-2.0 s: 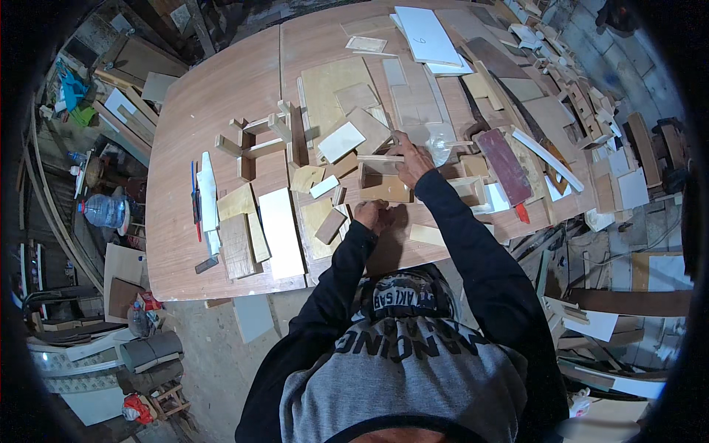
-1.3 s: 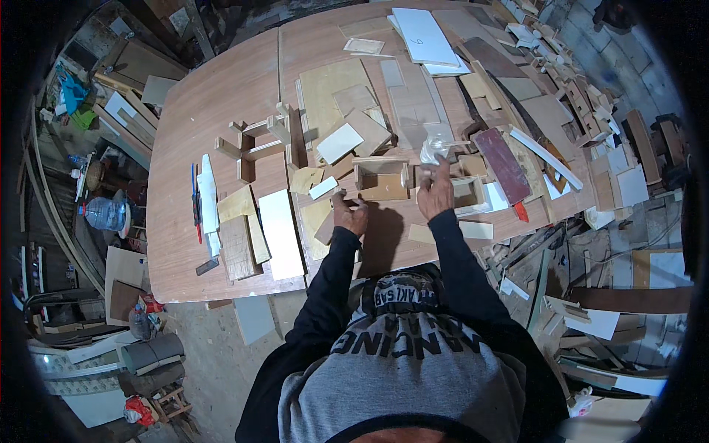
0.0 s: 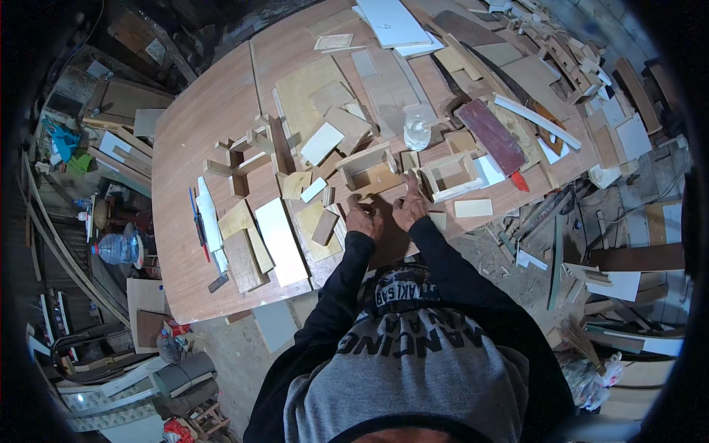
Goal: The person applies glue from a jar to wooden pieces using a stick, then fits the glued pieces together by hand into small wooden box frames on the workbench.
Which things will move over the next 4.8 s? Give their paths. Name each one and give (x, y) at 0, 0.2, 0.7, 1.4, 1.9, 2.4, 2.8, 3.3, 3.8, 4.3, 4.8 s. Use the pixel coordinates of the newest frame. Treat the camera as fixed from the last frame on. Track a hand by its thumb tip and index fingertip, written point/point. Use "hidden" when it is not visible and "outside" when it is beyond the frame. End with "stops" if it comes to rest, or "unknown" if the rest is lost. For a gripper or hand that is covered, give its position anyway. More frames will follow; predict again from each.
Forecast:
left hand: (376, 210)/(357, 195) (383, 196)/(368, 179) (374, 159)/(378, 138) stops
right hand: (400, 201)/(412, 169) (393, 202)/(411, 170) (388, 208)/(403, 175) (386, 208)/(395, 182) (388, 207)/(396, 180) (387, 208)/(398, 178) (387, 202)/(402, 176) (379, 188)/(398, 170) (381, 183)/(390, 160) (387, 188)/(395, 177) (386, 206)/(403, 182)

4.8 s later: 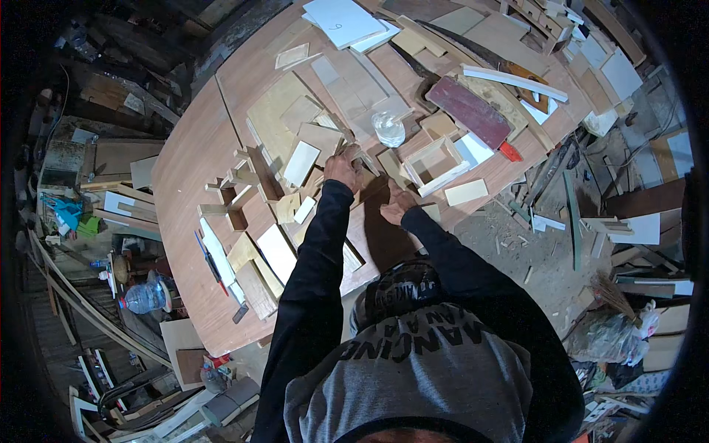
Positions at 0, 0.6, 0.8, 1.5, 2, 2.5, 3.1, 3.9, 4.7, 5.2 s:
open wooden box frame with brown base: (358, 167) (353, 181) stops
left hand: (357, 163)/(356, 145) (326, 210)/(305, 202) (355, 215)/(332, 205) (364, 210)/(340, 201) (363, 210)/(334, 200) (345, 205)/(312, 177) (346, 198)/(325, 175) (347, 197)/(322, 174) (331, 208)/(299, 186) (386, 223)/(369, 201)
right hand: (380, 207)/(393, 179) (386, 204)/(391, 173) (389, 203)/(392, 172) (392, 199)/(397, 171) (394, 201)/(396, 170) (391, 203)/(393, 172) (390, 203)/(393, 173) (391, 205)/(393, 172) (394, 196)/(401, 182) (497, 441)/(545, 235)

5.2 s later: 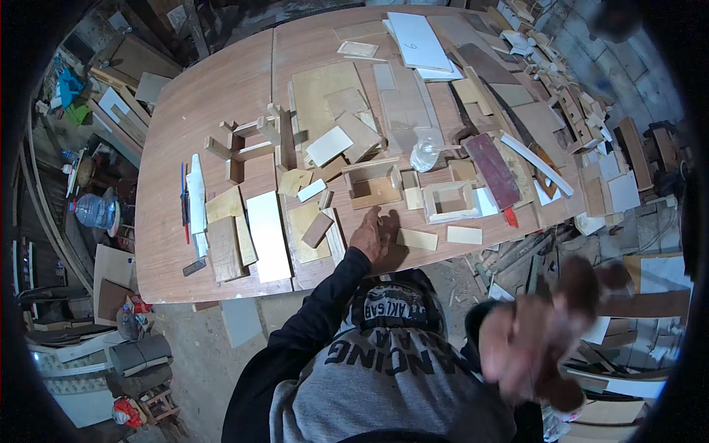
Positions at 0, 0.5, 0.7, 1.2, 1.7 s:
small pale rectangular plywood piece: (417, 239) (417, 239) (417, 240) (417, 239) (383, 201)
left hand: (384, 234)/(377, 209) (398, 246)/(399, 218) (401, 245)/(402, 220) (398, 246)/(406, 226) (363, 216)/(363, 192)
right hand: (566, 384)/(602, 241) (595, 433)/(654, 343) unknown

